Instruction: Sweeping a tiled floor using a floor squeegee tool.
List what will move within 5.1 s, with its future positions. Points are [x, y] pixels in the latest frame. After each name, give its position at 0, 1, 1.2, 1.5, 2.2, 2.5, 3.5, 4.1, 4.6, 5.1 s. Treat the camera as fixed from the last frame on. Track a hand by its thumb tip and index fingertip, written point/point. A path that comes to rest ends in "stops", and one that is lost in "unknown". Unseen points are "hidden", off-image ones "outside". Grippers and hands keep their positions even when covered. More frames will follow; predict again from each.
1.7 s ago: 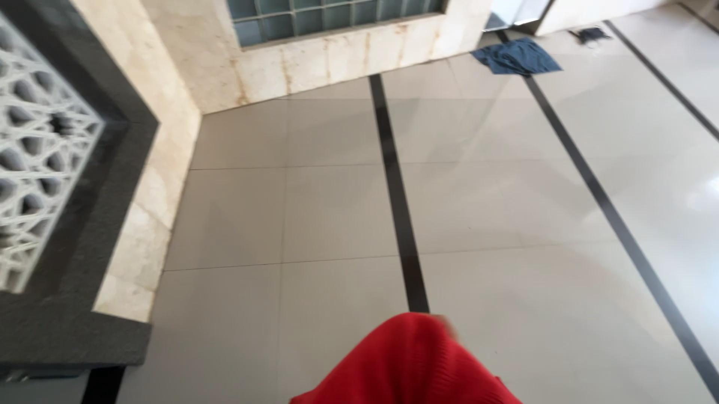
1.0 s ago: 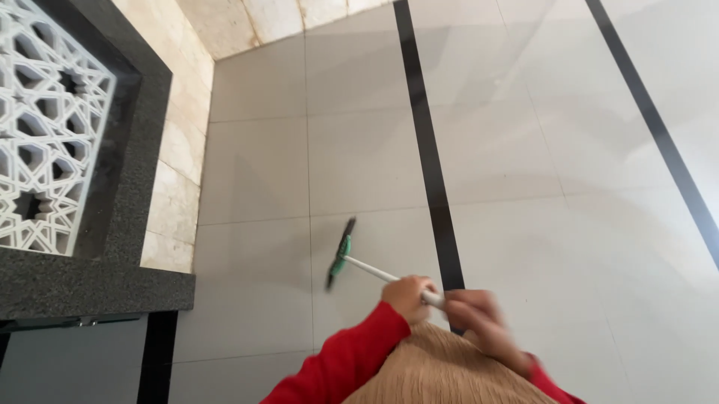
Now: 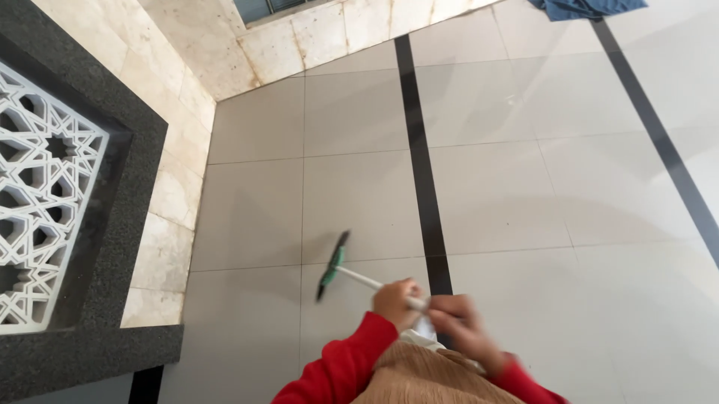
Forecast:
green and black broom with white handle: [366, 281] [417, 304] [386, 289] [405, 290] [372, 246] [392, 262] [361, 215] [391, 163] [336, 208] [383, 176]
left hand: [423, 303]/[419, 296] [476, 354]/[483, 346] [438, 332]/[440, 321] [445, 330]/[443, 322] [423, 280]/[423, 272] [440, 296]/[441, 288] [405, 243]/[404, 227] [428, 200]/[429, 204] [376, 236]/[373, 231] [406, 216]/[405, 218]
right hand: [432, 314]/[437, 329] [583, 383]/[513, 388] [464, 348]/[450, 350] [423, 313]/[417, 311] [440, 280]/[439, 292] [439, 276]/[436, 267] [408, 202]/[399, 224] [402, 152]/[399, 178] [369, 202]/[365, 214] [380, 163]/[380, 185]

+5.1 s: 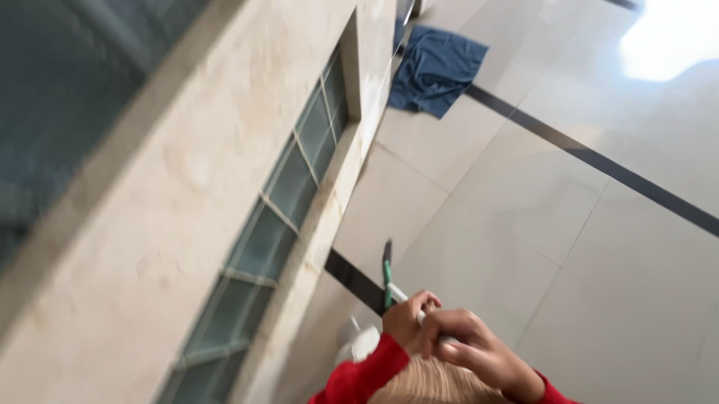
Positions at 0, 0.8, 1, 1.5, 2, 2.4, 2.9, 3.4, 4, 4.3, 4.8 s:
green and black broom with white handle: [399, 294] [482, 339] [521, 356] [499, 315] [542, 315] [493, 362] [535, 359] [483, 386] [543, 383] outside [524, 386]
left hand: [438, 310]/[433, 306] [453, 362]/[453, 362] outside [462, 349]/[465, 356] [482, 364]/[495, 369] [432, 372]/[435, 379] [456, 364]/[460, 370] [425, 388]/[424, 396] [461, 399]/[473, 403] outside [448, 385]/[451, 395]
right hand: [429, 338]/[434, 351] [472, 374]/[453, 371] outside [501, 352]/[485, 349] outside/[507, 401] [492, 364]/[478, 356] [464, 387]/[449, 383] [483, 382]/[466, 373] outside outside outside

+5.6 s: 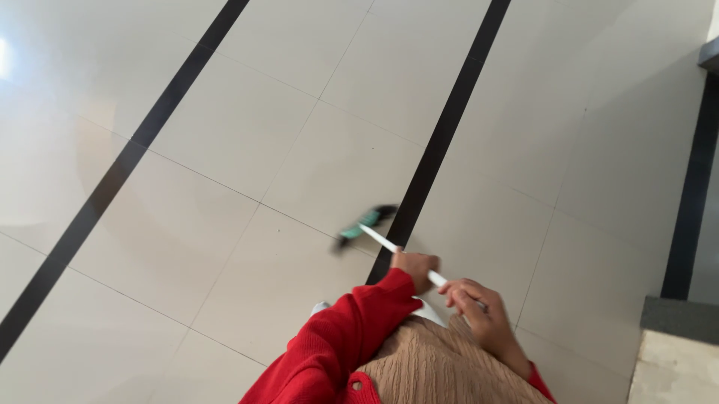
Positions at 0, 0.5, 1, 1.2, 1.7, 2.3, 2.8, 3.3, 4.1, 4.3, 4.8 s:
green and black broom with white handle: [386, 242] [444, 266] [394, 236] [371, 223] [425, 259] [340, 239] [400, 265] [339, 273] [357, 289] [320, 269] [371, 290]
left hand: [429, 283]/[429, 275] [502, 302]/[507, 299] [430, 274]/[430, 267] [407, 260]/[405, 247] [473, 302]/[480, 294] [382, 273]/[382, 258] [442, 298]/[445, 282] [378, 303]/[378, 290] [399, 317]/[404, 299] [363, 298]/[366, 281] [420, 324]/[427, 314]
right hand: [459, 293]/[451, 307] [581, 340]/[571, 354] [449, 286]/[445, 300] [425, 282]/[417, 290] [509, 334]/[505, 337] [398, 291]/[398, 302] [436, 301]/[442, 316] [392, 323]/[391, 332] [398, 324]/[399, 336] [370, 324]/[370, 332] [436, 336]/[436, 349]

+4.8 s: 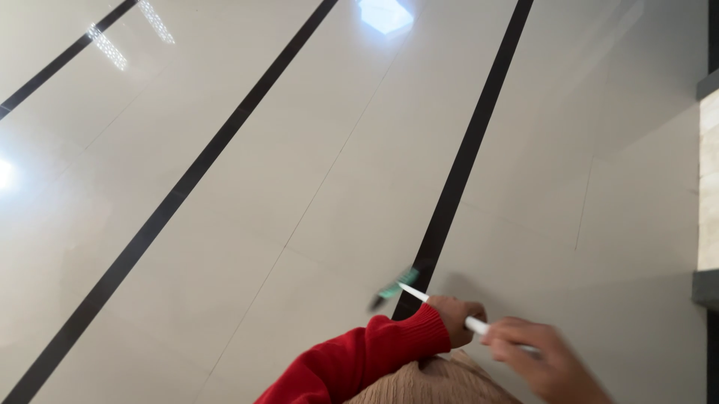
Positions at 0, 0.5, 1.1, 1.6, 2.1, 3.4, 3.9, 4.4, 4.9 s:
green and black broom with white handle: [421, 296] [384, 273] [429, 261] [377, 252] [406, 255] [393, 237] [393, 232] [368, 239] [380, 244]
left hand: [470, 333]/[476, 324] [425, 300]/[422, 289] [479, 295]/[483, 286] [418, 288]/[419, 279] [463, 281]/[467, 272] [426, 279]/[432, 268] [445, 267]/[448, 258] [411, 274]/[417, 263] [434, 267]/[443, 259]
right hand: [496, 340]/[495, 353] [438, 305]/[441, 317] [524, 292]/[532, 317] [440, 295]/[435, 307] [516, 291]/[513, 304] [408, 277]/[414, 285] [498, 292]/[485, 294] [411, 272]/[414, 283] [491, 274]/[479, 279]

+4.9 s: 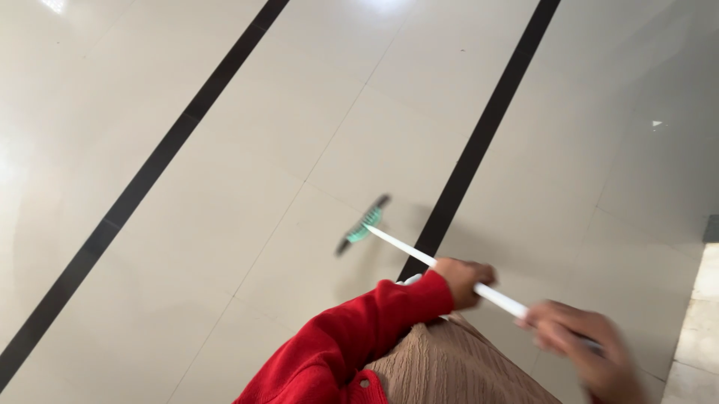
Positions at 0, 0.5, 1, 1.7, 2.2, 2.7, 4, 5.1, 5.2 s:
green and black broom with white handle: [424, 257] [394, 247] [426, 252] [392, 224] [423, 253] [367, 239] [376, 245] [390, 208] [378, 201]
left hand: [477, 291]/[488, 284] [433, 285]/[436, 276] [476, 288]/[483, 280] [429, 268]/[429, 257] [486, 284]/[491, 273] [407, 273]/[412, 262] [421, 283]/[422, 275] [428, 238]/[430, 229] [413, 229]/[415, 223]
right hand: [552, 324]/[536, 325] [455, 301]/[447, 312] [549, 325]/[547, 342] [454, 293]/[448, 300] [555, 300]/[554, 320] [418, 296]/[419, 305] [425, 300]/[429, 311] [461, 250]/[450, 258] [447, 248]/[438, 256]

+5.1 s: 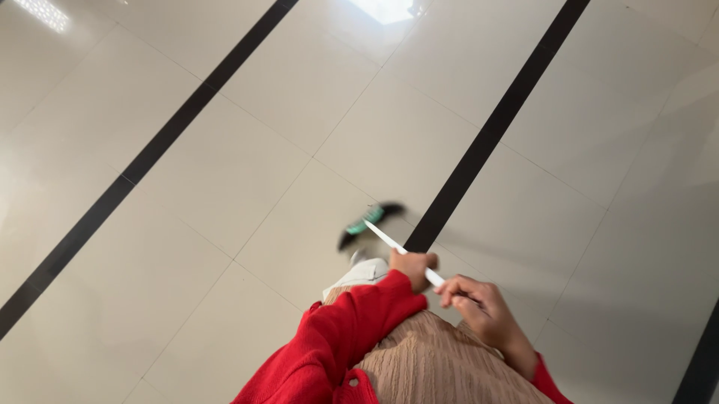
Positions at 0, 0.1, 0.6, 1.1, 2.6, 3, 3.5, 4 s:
green and black broom with white handle: [394, 245] [383, 236] [453, 256] [415, 243] [430, 212] [473, 225] [406, 179] [488, 155]
left hand: [429, 278]/[432, 269] [415, 267]/[418, 261] [496, 298]/[504, 291] [449, 284]/[452, 276] [476, 248]/[477, 237] [485, 271]/[489, 262] [438, 221]/[436, 216] [537, 187]/[544, 179]
right hand: [460, 299]/[448, 306] [446, 294]/[436, 301] [545, 312]/[540, 323] [476, 294]/[467, 304] [536, 262]/[536, 279] [473, 231]/[474, 241] [457, 204]/[453, 216] [606, 168]/[601, 182]

